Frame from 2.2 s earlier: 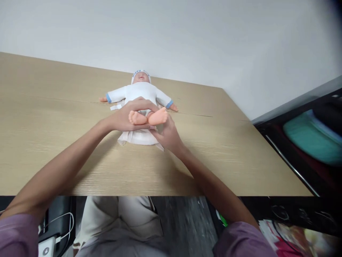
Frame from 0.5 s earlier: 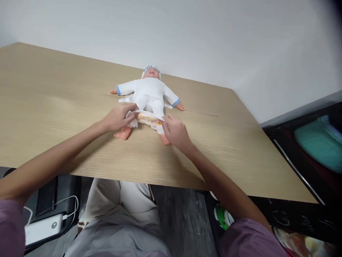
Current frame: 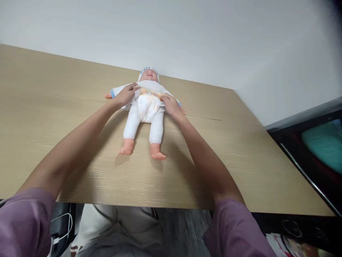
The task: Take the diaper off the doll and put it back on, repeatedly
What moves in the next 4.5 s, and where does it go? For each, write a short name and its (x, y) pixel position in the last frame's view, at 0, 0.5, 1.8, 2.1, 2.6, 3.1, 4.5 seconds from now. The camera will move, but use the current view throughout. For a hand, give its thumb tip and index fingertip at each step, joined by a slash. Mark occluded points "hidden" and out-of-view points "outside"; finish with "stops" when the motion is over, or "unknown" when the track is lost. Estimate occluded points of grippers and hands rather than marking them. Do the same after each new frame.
white diaper with orange print: (148, 106) (146, 116) (151, 119) (148, 121) (148, 119) (143, 117) (140, 118)
left hand: (140, 88)/(139, 91) (139, 97)/(133, 105) (161, 121)/(161, 107) (158, 120)/(159, 104) (155, 109)/(154, 99) (123, 113)/(118, 113) (130, 99)/(126, 96)
right hand: (160, 93)/(161, 101) (158, 102)/(159, 109) (167, 109)/(170, 115) (156, 106)/(160, 110) (164, 117)/(156, 106) (155, 106)/(153, 98) (149, 95)/(138, 88)

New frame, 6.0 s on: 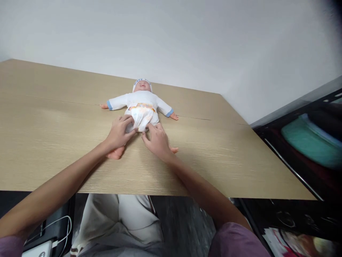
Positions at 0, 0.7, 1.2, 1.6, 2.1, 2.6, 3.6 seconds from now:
baby doll in white outfit: (142, 107) (142, 107) (142, 107) (142, 107) (142, 107) (143, 108) outside
left hand: (137, 129)/(134, 128) (139, 127)/(129, 121) (138, 125)/(134, 125) (135, 123)/(131, 125) (126, 121)/(125, 121) (125, 107)/(118, 100) outside
right hand: (144, 133)/(144, 131) (146, 129)/(148, 131) (144, 129)/(145, 130) (147, 129)/(150, 129) (161, 123)/(161, 125) (159, 110)/(163, 103) (178, 193)/(172, 177)

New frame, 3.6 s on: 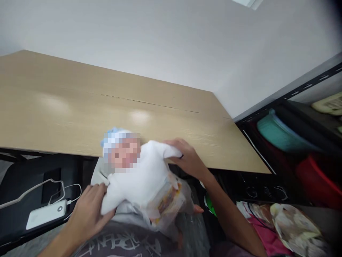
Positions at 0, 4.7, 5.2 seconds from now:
baby doll in white outfit: (147, 184) (134, 192) (134, 192)
right hand: (165, 154)/(162, 144) (111, 226)/(107, 223) (111, 226)/(107, 223)

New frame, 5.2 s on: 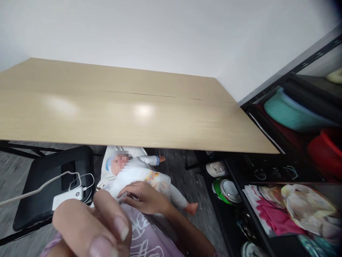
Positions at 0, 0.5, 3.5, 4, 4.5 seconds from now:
black smartphone: (67, 174) (67, 174) (72, 162) stops
right hand: (121, 201)/(117, 199) (122, 198)/(118, 199) (74, 167)/(77, 161) (75, 163)/(76, 158) (75, 163)/(77, 159)

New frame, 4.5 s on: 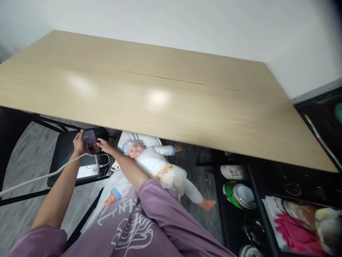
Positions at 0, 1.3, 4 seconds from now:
baby doll in white outfit: (154, 165) (154, 165) (149, 171)
white diaper with orange print: (172, 178) (172, 178) (167, 184)
left hand: (84, 129)/(87, 133) (88, 138)/(89, 140) (135, 197)/(142, 186)
right hand: (93, 142)/(95, 138) (96, 141)/(96, 138) (170, 167)/(169, 165)

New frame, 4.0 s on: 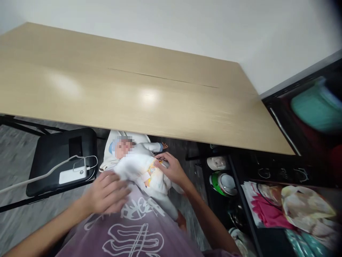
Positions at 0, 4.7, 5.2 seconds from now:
baby doll in white outfit: (138, 168) (134, 175) (133, 173)
left hand: (121, 196)/(128, 184) (155, 200)/(167, 188) (154, 202)/(162, 185)

